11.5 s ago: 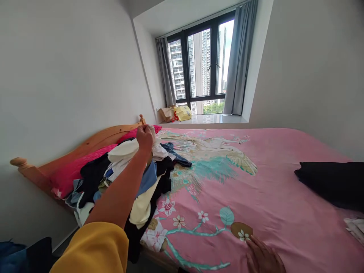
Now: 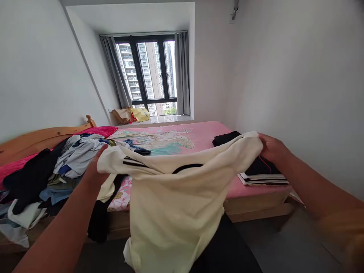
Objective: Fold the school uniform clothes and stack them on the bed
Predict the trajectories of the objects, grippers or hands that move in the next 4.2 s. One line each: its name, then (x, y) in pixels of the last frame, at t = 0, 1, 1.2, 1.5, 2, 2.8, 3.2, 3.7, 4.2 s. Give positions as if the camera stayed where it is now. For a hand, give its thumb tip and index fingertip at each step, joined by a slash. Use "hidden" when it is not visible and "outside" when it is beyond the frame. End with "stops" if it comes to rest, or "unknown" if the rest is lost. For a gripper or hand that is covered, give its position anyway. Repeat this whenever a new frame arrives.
cream T-shirt with black trim: (176, 205) (180, 184) (181, 188) (181, 190) (183, 197) (186, 204) (183, 206) (183, 208) (187, 209)
left hand: (111, 155)/(110, 151) (149, 208)/(151, 208) (141, 227)/(139, 230) (135, 226)/(132, 225) (133, 220)/(132, 220) (128, 251)/(125, 247) (131, 250)/(129, 242) (131, 253)/(125, 251) (130, 256)/(126, 255)
right hand: (255, 135)/(247, 139) (217, 197)/(215, 196) (222, 207)/(220, 205) (223, 213)/(217, 207) (225, 219)/(227, 218) (250, 224)/(254, 225) (234, 225)/(234, 222) (241, 243)/(242, 242) (251, 238)/(260, 241)

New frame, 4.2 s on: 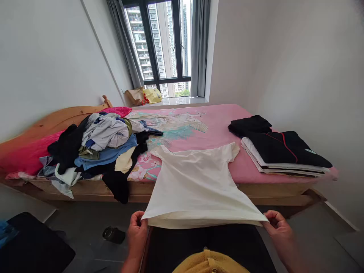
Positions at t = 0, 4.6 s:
cream T-shirt with black trim: (197, 186) (199, 146)
left hand: (147, 215)/(143, 214) (148, 131)/(150, 133)
right hand: (260, 217)/(268, 222) (163, 178)/(163, 168)

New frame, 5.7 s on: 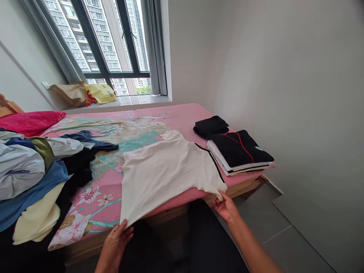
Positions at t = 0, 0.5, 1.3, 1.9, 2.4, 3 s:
left hand: (130, 222)/(127, 222) (125, 231)/(123, 228) (128, 227)/(124, 222) (129, 227)/(126, 225) stops
right hand: (218, 191)/(220, 193) (225, 197)/(226, 194) (228, 180)/(225, 184) (232, 202)/(232, 204) (226, 201)/(225, 200) (211, 215)/(208, 212)

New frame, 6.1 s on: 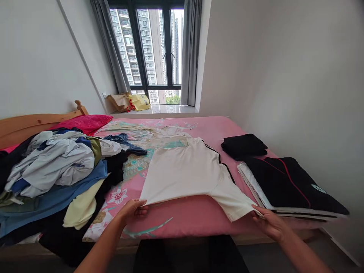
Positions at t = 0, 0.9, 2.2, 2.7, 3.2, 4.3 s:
cream T-shirt with black trim: (191, 174) (183, 188) (185, 189) (189, 186) stops
right hand: (249, 206)/(251, 204) (260, 227)/(258, 222) (223, 178)/(226, 172) (210, 169)/(214, 163) (211, 167)/(216, 161) (211, 165)/(215, 161)

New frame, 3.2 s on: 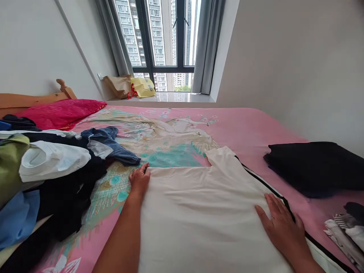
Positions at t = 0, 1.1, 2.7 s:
cream T-shirt with black trim: (205, 224) (205, 224) (207, 217)
left hand: (147, 172)/(148, 163) (192, 188)/(193, 174) (184, 179)/(184, 167)
right hand: (258, 208)/(266, 194) (260, 205)/(264, 193) (232, 159)/(233, 155)

